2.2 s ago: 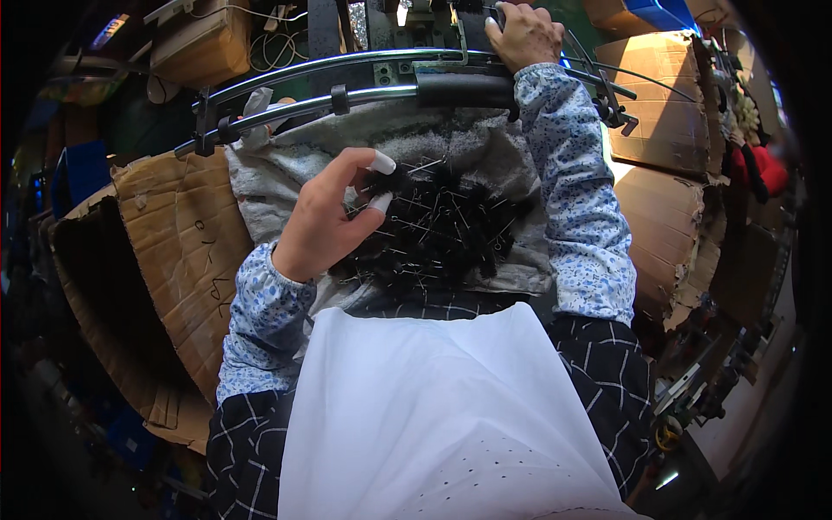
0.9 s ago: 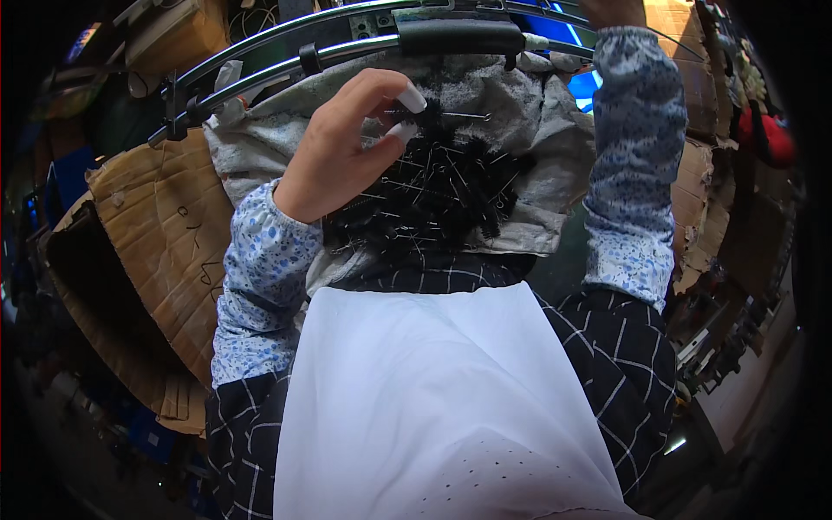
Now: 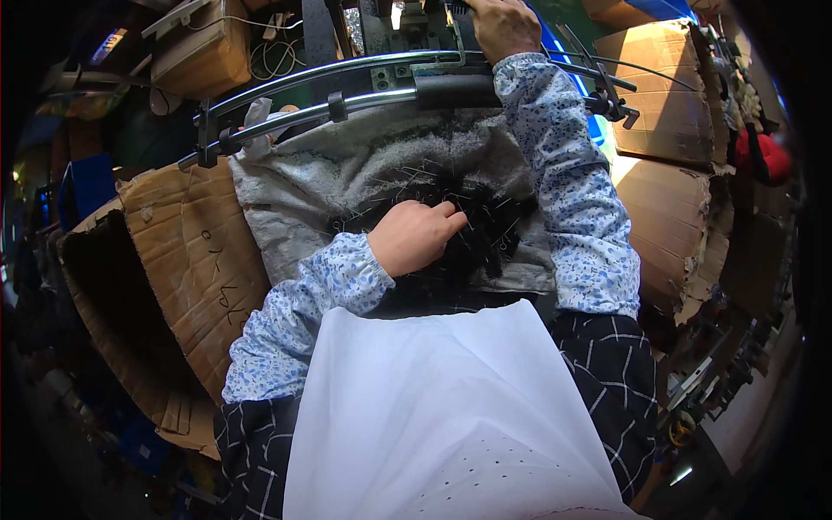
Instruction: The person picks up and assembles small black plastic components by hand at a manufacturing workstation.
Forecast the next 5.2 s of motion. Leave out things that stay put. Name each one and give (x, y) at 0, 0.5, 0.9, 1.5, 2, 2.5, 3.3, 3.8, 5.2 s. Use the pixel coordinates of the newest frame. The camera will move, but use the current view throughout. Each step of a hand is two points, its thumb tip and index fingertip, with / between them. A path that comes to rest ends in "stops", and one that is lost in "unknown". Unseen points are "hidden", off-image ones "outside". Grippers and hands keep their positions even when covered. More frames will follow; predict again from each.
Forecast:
black bristle brush with wire stem: hidden hidden hidden hidden (416, 225) (397, 176) (427, 158) (461, 25) (459, 5)
sliding machine carriage with black grip: (462, 91) (462, 91) (462, 92) (391, 98) (472, 88) (464, 91) stops
left hand: (437, 250)/(454, 224) (445, 260)/(474, 232) (420, 258)/(445, 230) (440, 242)/(459, 218) (394, 237)/(418, 207) (390, 196)/(402, 159) (400, 170)/(395, 152) (369, 163)/(369, 156) (373, 165)/(377, 143)
right hand: (474, 9)/(468, 2) (473, 12)/(464, 3) (471, 16)/outside (435, 14)/(437, 14) (493, 1)/(498, 2) (450, 147)/(441, 122) (466, 147)/(463, 110) (473, 38)/(464, 25) (477, 22)/(484, 2)

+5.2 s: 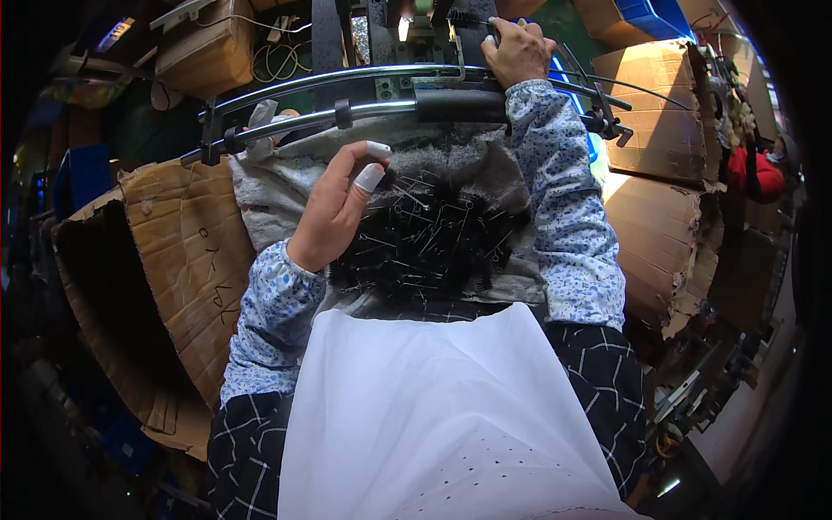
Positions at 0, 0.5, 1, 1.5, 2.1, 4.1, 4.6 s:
black bristle brush with wire stem: (467, 19) (429, 26) hidden hidden hidden hidden hidden
black bristle brush with wire stem: (387, 179) (379, 164) (408, 151) (432, 121) (453, 17) hidden hidden
black bristle brush with wire stem: hidden hidden hidden hidden hidden (418, 122) (459, 18)
sliding machine carriage with black grip: (464, 105) (413, 107) (463, 104) stops
left hand: (377, 172)/(382, 151) (380, 178)/(365, 150) (395, 172)/(393, 134) (420, 154)/(405, 108) (439, 217)/(453, 188) (398, 187)/(401, 153) (369, 286)/(391, 258)
right hand: (483, 38)/(491, 19) (449, 32)/(455, 28) (520, 17)/(517, 15) (450, 125)/(432, 104) (468, 23)/(461, 17) (436, 130)/(420, 105) (475, 24)/(470, 19)

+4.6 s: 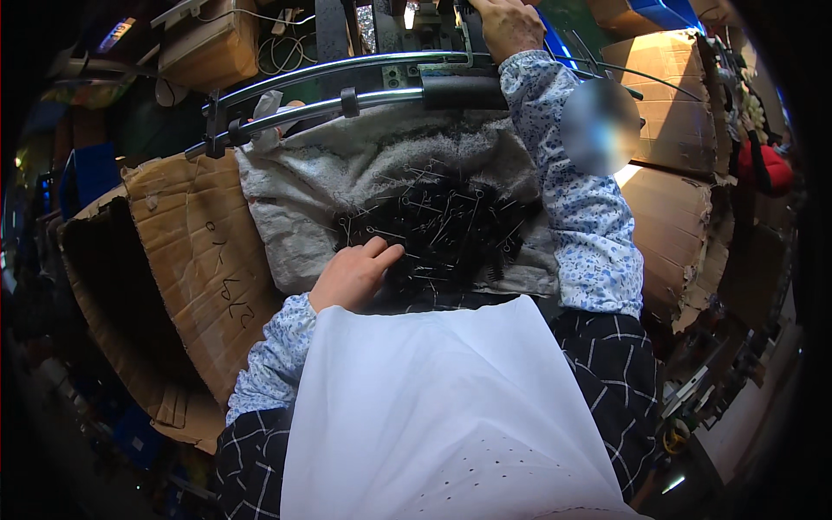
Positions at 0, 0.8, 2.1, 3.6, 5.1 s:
black bristle brush with wire stem: hidden hidden (346, 184) (457, 3) hidden
black bristle brush with wire stem: hidden hidden hidden (386, 185) (380, 160)
left hand: (377, 277)/(399, 249) (357, 272)/(378, 245) (350, 204)/(344, 158) (390, 201)/(386, 177) (374, 179)/(371, 144)
right hand: (480, 11)/(473, 6) (474, 8)/(467, 2) (496, 11)/(501, 10) (470, 10)/(463, 2) (565, 0)/outside

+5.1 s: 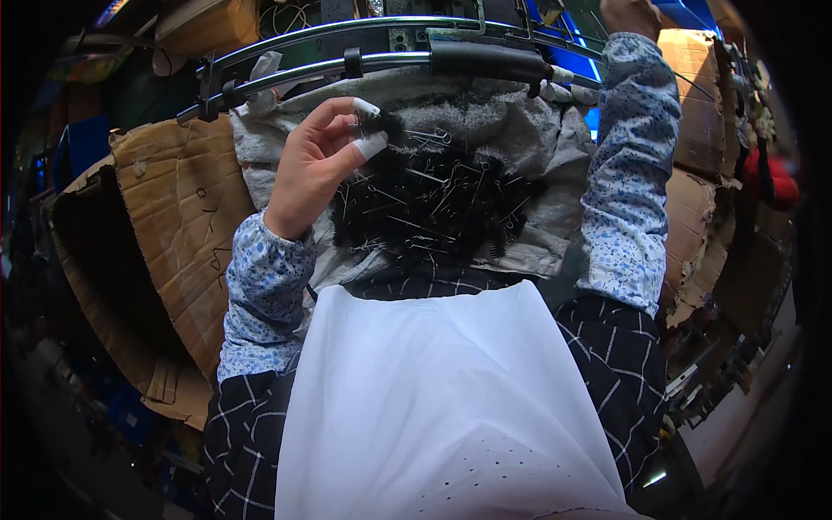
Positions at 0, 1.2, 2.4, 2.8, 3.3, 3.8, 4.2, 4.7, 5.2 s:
black bristle brush with wire stem: (383, 126) outside outside hidden hidden hidden hidden hidden hidden
black bristle brush with wire stem: hidden (381, 168) (386, 160) (391, 133) (415, 119) outside outside outside outside
sliding machine carriage with black grip: (486, 61) (486, 61) (421, 63) (490, 60) (484, 64) (484, 64) (484, 64) (455, 62) (460, 64)
left hand: (376, 145)/(374, 109) (371, 158)/(367, 134) (367, 150)/(363, 125) (361, 125)/(355, 97) (401, 110)/(393, 86) (368, 218)/(372, 186) (367, 232)/(370, 204) (370, 226)/(381, 200) (365, 217)/(369, 193)
right hand: outside outside outside outside (424, 129)/(414, 102) outside outside outside outside

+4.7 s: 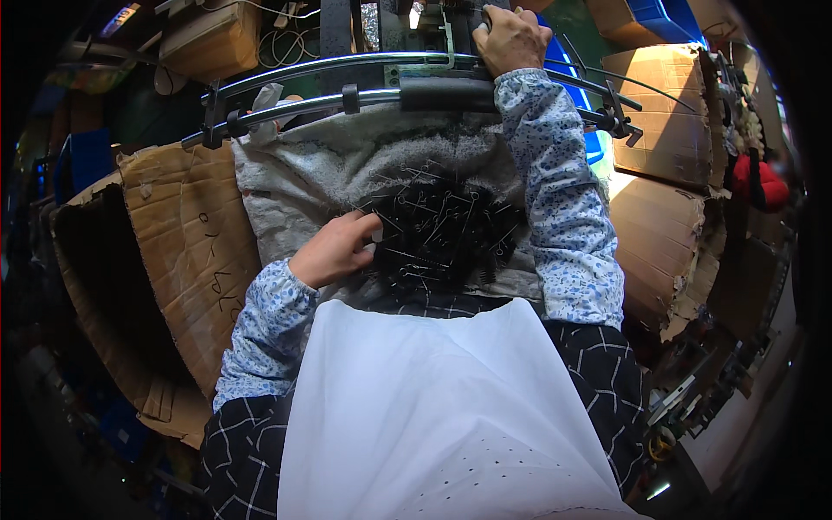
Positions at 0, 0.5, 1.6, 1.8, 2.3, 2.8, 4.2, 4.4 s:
black bristle brush with wire stem: hidden (373, 227) (398, 163) (475, 24) (476, 14) (486, 17) hidden hidden
sliding machine carriage with black grip: (450, 94) (455, 95) (478, 96) stops
left hand: (367, 253)/(378, 228) (362, 244)/(366, 221) (387, 193)/(386, 141) (411, 221)/(423, 200) (414, 244)/(421, 229) (402, 258)/(423, 233) (386, 202)/(402, 175) (399, 197)/(411, 165)
right hand: (483, 23)/(488, 8) (487, 26)/(490, 19) (431, 162)/(416, 142) (493, 45)/(490, 27) (498, 19)/(489, 9) (495, 22)/(501, 2) (598, 28)/(594, 18) (470, 111)/(458, 91)

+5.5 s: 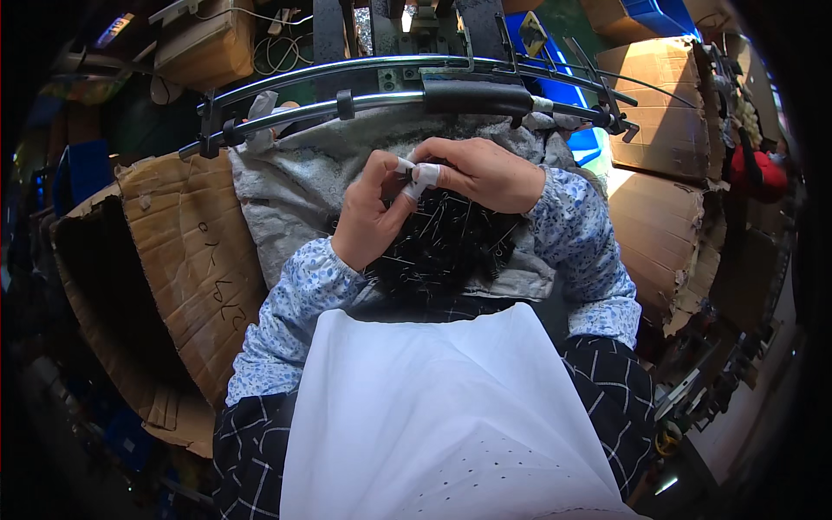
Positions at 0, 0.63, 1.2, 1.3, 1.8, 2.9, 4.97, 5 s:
black bristle brush with wire stem: (406, 173) (466, 11) (468, 11) (467, 11) (469, 8) hidden hidden hidden
black bristle brush with wire stem: hidden hidden (426, 212) (423, 214) (380, 201) (378, 187) (466, 19) (460, 17)
sliding machine carriage with black grip: (476, 97) (476, 97) (476, 97) (476, 97) (475, 96) (471, 97) (455, 99) (446, 98)
left hand: (416, 191)/(404, 168) (430, 216)/(427, 196) (412, 230)/(418, 203) (410, 228)/(418, 199) (384, 212)/(393, 182) (368, 215)/(360, 183) (391, 229)/(387, 186) (390, 228)/(384, 185)
right hand: (428, 174)/(418, 158) (491, 19)/(479, 6) (488, 19)/(483, 15) (487, 19)/(482, 14) (483, 23)/(486, 2) (507, 7)/(502, 2) (472, 24)/(480, 13) (466, 23)/(474, 14)

